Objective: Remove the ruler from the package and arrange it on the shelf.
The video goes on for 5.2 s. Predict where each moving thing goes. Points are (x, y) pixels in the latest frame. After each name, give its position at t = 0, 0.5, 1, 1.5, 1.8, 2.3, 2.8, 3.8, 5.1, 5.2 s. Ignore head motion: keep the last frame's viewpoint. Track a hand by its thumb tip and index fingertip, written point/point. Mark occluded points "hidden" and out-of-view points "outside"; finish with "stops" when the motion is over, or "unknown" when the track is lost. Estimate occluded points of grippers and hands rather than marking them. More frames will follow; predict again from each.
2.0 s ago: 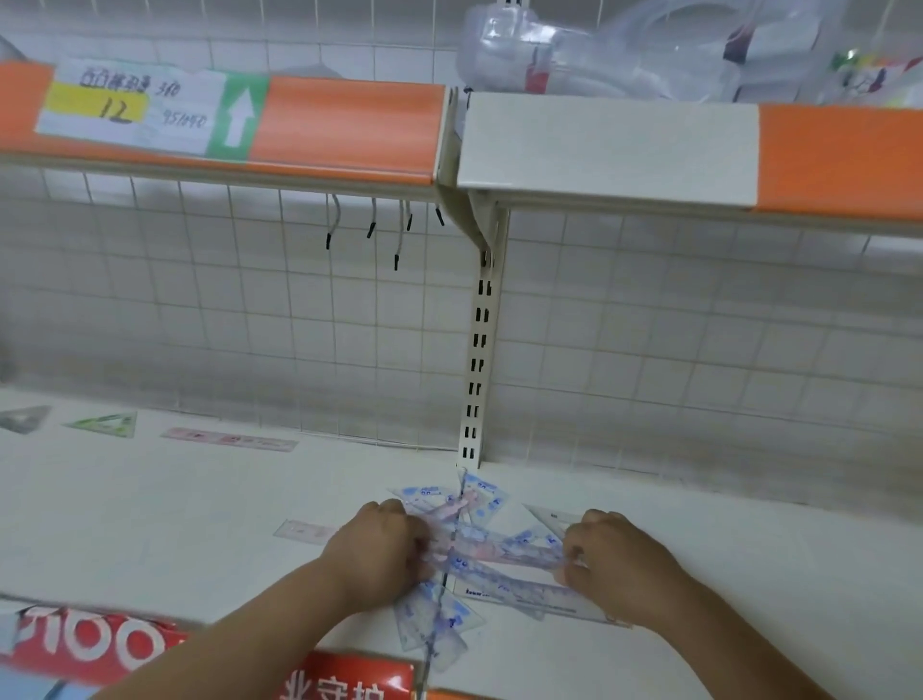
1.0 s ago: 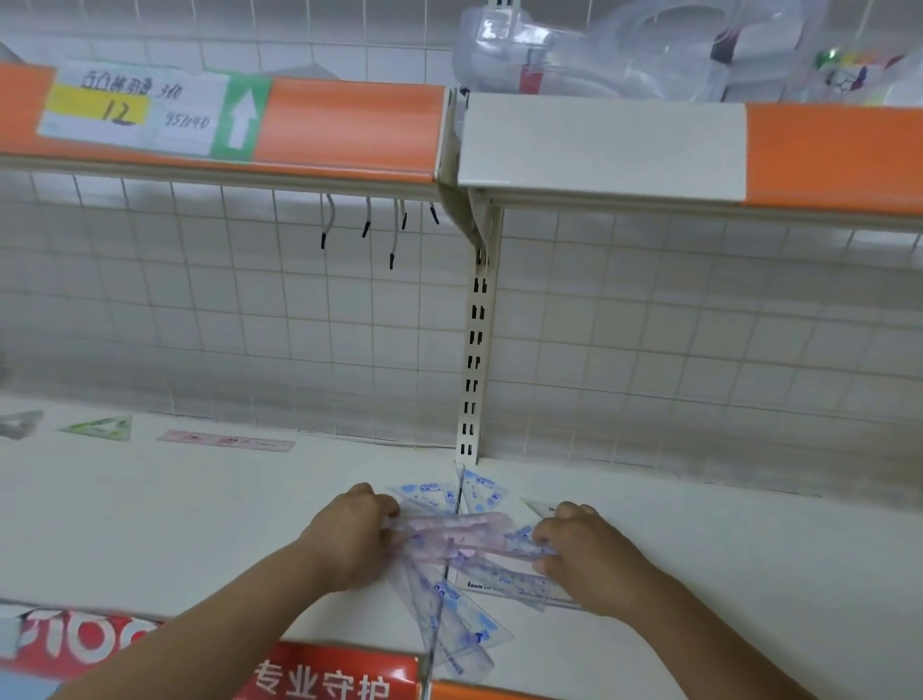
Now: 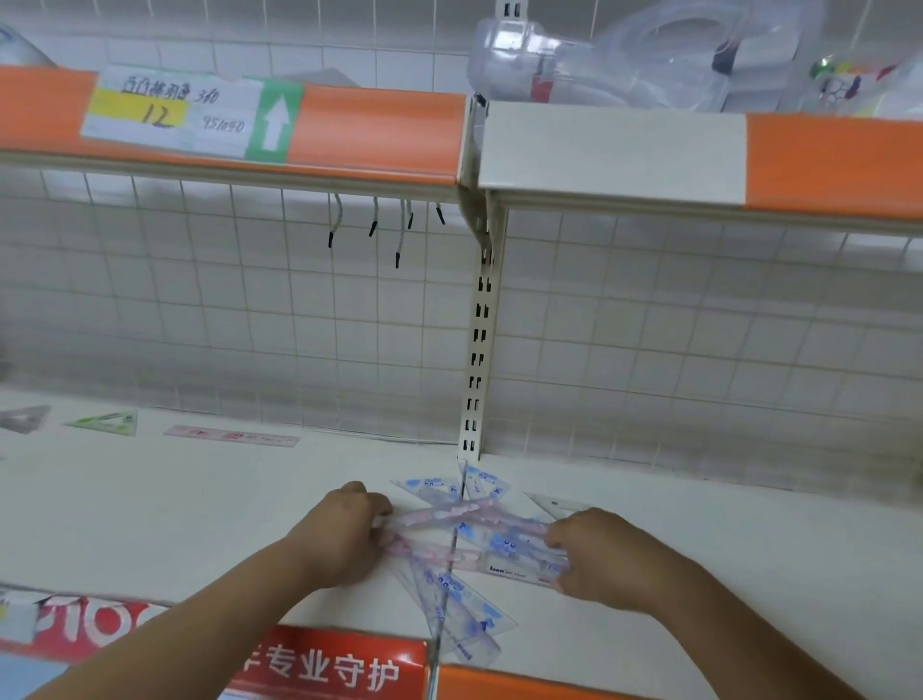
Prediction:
pink patterned ruler: (437, 514) (430, 513) (409, 531) (349, 540) (285, 548) outside outside outside outside outside
blue patterned ruler: (516, 525) (559, 538) (559, 542) (466, 541) (390, 545) (80, 566) outside outside outside outside
left hand: (392, 521)/(394, 508) (393, 530)/(390, 506) (362, 525)/(375, 496) (298, 545)/(310, 514) (213, 562)/(230, 530) outside outside outside outside outside
right hand: (559, 568)/(563, 563) (629, 580)/(619, 559) (634, 581)/(643, 576) (535, 567)/(537, 565) (471, 561)/(456, 546) (221, 583)/(212, 565) outside outside outside outside

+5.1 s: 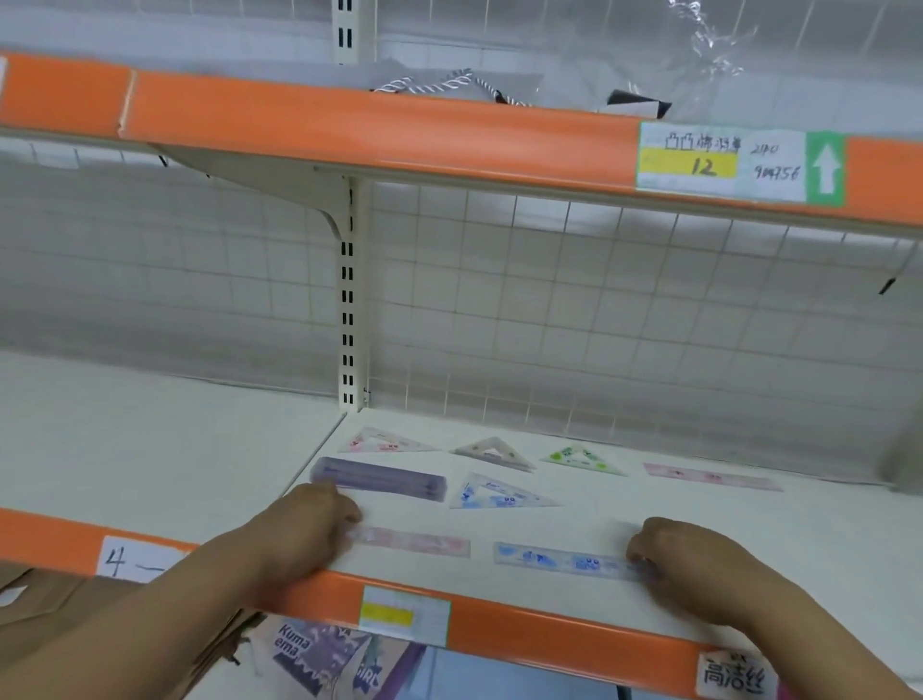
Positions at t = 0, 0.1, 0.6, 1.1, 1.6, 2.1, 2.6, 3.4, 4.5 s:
pink patterned ruler: (404, 541) (403, 542) (406, 544) (390, 540) (405, 543) (407, 544) (411, 543) (369, 539) (380, 540)
blue patterned ruler: (573, 561) (574, 564) (619, 571) (619, 571) (570, 563) (575, 566) (583, 561) (612, 550) (671, 512)
left hand: (348, 533)/(348, 546) (348, 535)/(360, 530) (369, 542)/(349, 548) (364, 545)/(348, 551) (365, 547)/(349, 551) (366, 551)/(350, 554) (412, 547)/(399, 552) (493, 573)/(474, 558) (455, 556)/(435, 551)
right hand: (646, 559)/(643, 578) (647, 558)/(654, 580) (481, 531)/(466, 523) (426, 542)/(426, 524) (510, 545)/(509, 526) (578, 566)/(582, 566) (590, 555)/(572, 551) (613, 548)/(595, 535) (582, 493)/(567, 484)

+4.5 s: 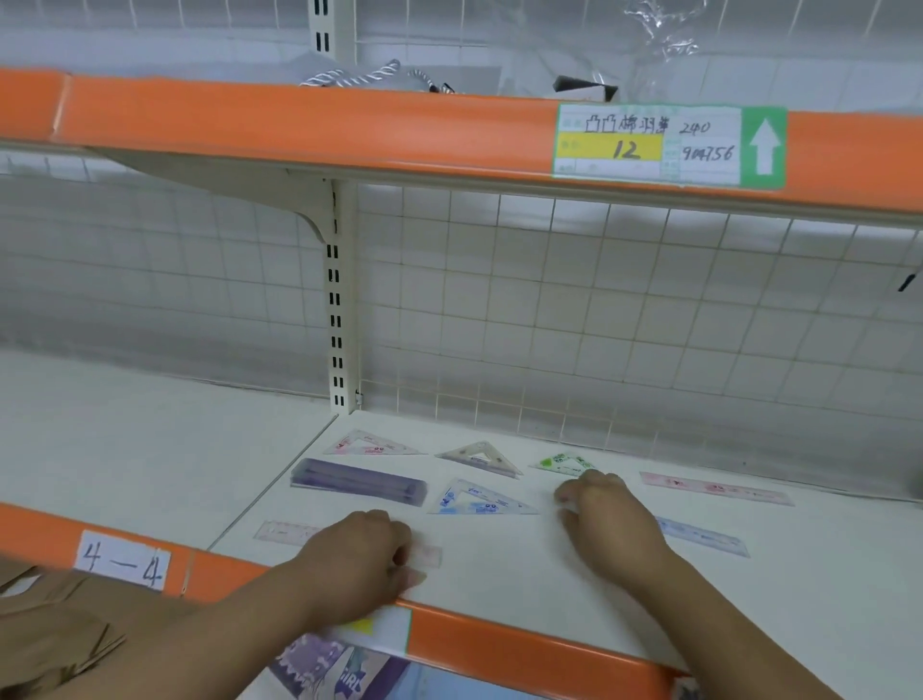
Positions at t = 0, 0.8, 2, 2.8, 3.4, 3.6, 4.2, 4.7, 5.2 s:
pink patterned ruler: (346, 544) (340, 546) (474, 533) (724, 536) (716, 506) (702, 490) (687, 484) (703, 486) (710, 487)
left hand: (422, 563)/(403, 557) (306, 551)/(295, 544) (439, 563)/(426, 556) (721, 559)/(692, 552) (740, 539)/(717, 529) (735, 526)/(706, 517) (705, 523)/(670, 514) (729, 529)/(690, 517) (769, 562)/(724, 545)
right hand: (563, 501)/(550, 492) (389, 538)/(378, 517) (511, 551)/(520, 520) (774, 536)/(750, 515) (768, 512)/(742, 490) (741, 498)/(721, 484) (722, 483)/(710, 480) (732, 489)/(719, 478) (805, 538)/(854, 561)

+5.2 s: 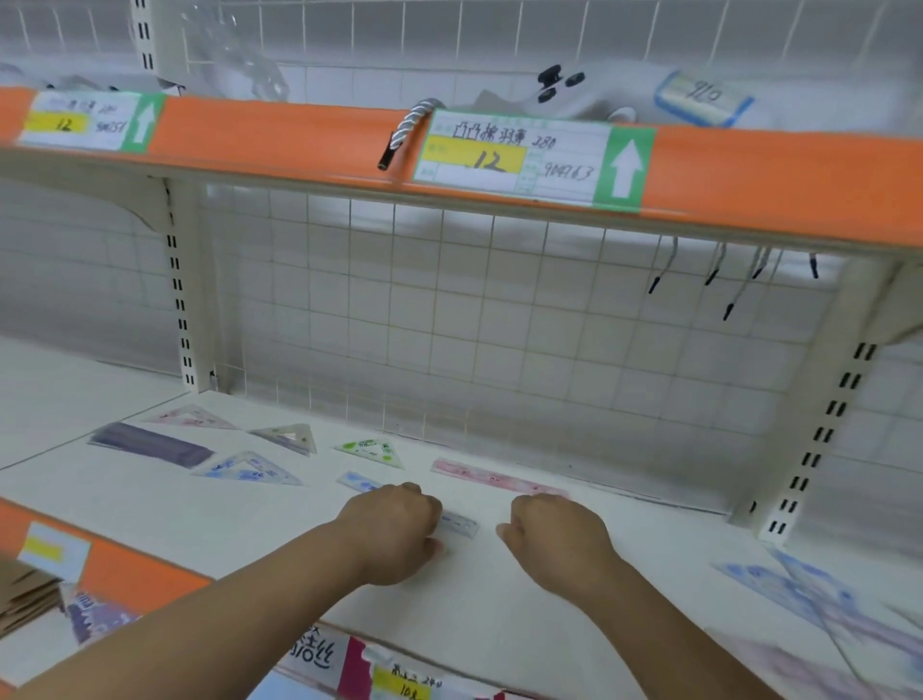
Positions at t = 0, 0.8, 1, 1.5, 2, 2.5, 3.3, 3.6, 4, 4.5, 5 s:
pink patterned ruler: hidden (899, 641) (899, 641) (899, 641) (899, 641) (899, 641) outside outside outside outside (810, 641)
clear ruler with black lettering: hidden outside outside outside outside outside outside outside outside outside (918, 698)
left hand: (443, 534)/(427, 519) (539, 684)/(521, 655) outside outside/(810, 678) outside/(889, 698) (869, 676)/(845, 653) (889, 635)/(859, 616) (868, 625)/(838, 596) (862, 611)/(846, 602) (849, 616)/(821, 609) (730, 655)/(701, 617)
right hand: (500, 518)/(527, 540) outside outside outside outside outside outside outside outside outside (906, 694)/(846, 618)

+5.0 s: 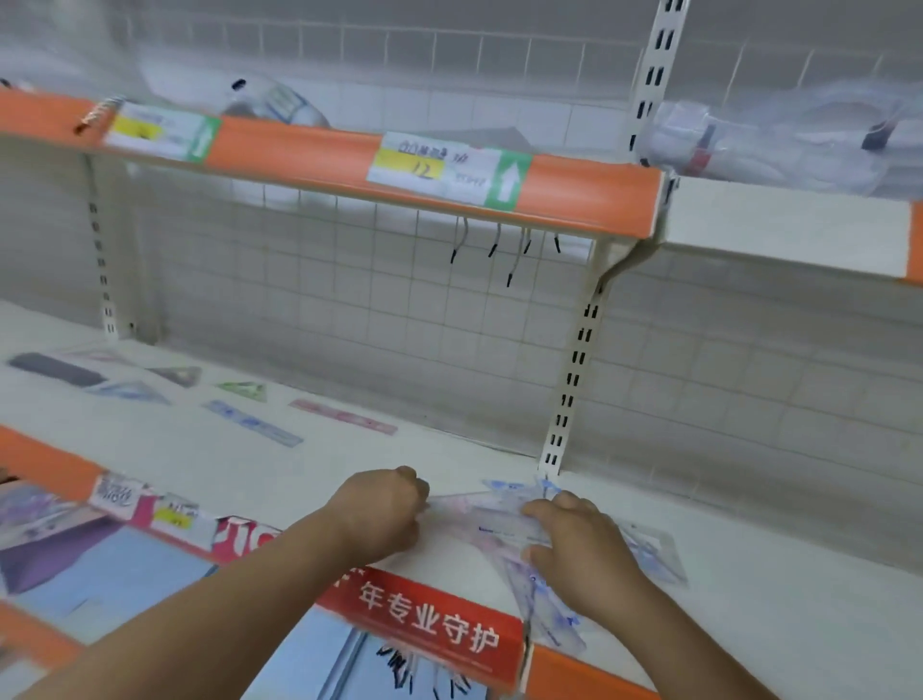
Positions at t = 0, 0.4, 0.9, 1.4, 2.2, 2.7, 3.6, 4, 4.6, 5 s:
pink patterned ruler: (473, 502) (313, 478) (13, 485) outside (7, 372) (50, 408) (34, 409) (56, 417) stops
clear ruler with black lettering: (519, 533) (388, 513) (96, 512) (2, 423) (24, 358) (77, 413) (98, 427) (93, 422) (100, 420) (94, 413)
left hand: (413, 509)/(414, 491) (245, 500)/(247, 481) outside outside outside outside outside outside/(4, 386) outside/(4, 393) outside/(10, 392)
right hand: (521, 535)/(513, 493) (382, 519)/(391, 477) (117, 522)/(137, 477) (21, 438)/(43, 399) (40, 375)/(61, 356) (84, 429)/(114, 412) (36, 398)/(62, 387) (104, 412)/(104, 405) (120, 429)/(109, 415) (105, 427)/(102, 411)

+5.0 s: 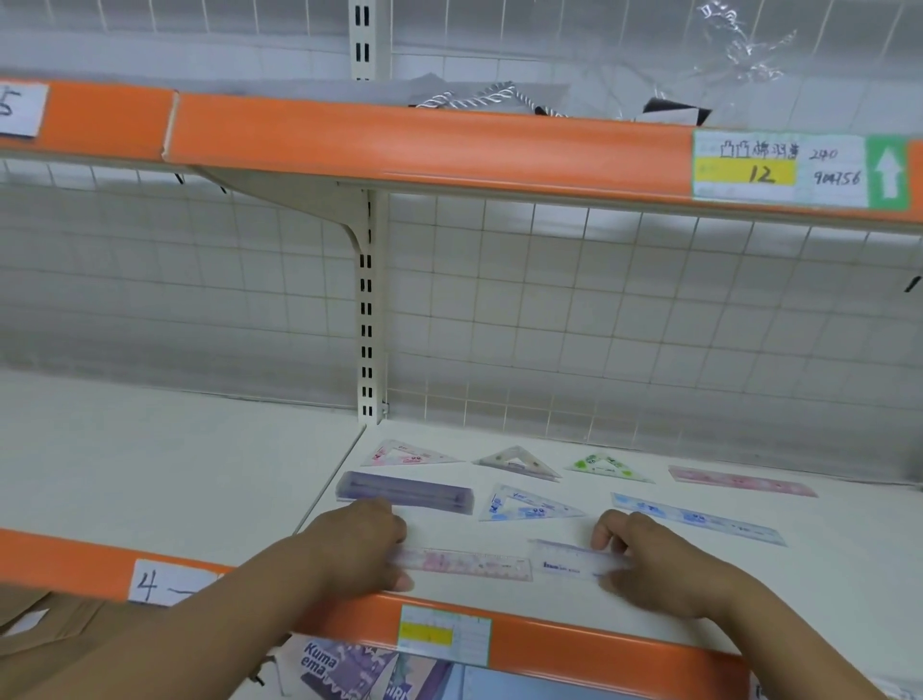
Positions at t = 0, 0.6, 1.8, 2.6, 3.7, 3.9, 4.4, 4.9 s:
pink patterned ruler: (451, 563) (454, 566) (431, 564) (410, 562) (465, 542) (497, 553) (607, 556) (733, 535)
clear ruler with black lettering: (594, 563) (571, 525) (385, 478) (404, 487) stops
left hand: (412, 573)/(397, 544) (416, 570)/(404, 539) (312, 557)/(282, 538) (359, 555)/(347, 525) (411, 581)/(405, 544) (438, 582)/(430, 548) (564, 579)/(544, 541) (733, 560)/(692, 524)
right hand: (595, 576)/(593, 556) (597, 521)/(587, 536) (384, 497)/(381, 462) (437, 559)/(446, 539) (505, 575)/(506, 565) (532, 579)/(525, 542) (657, 574)/(638, 534) (800, 549)/(776, 525)

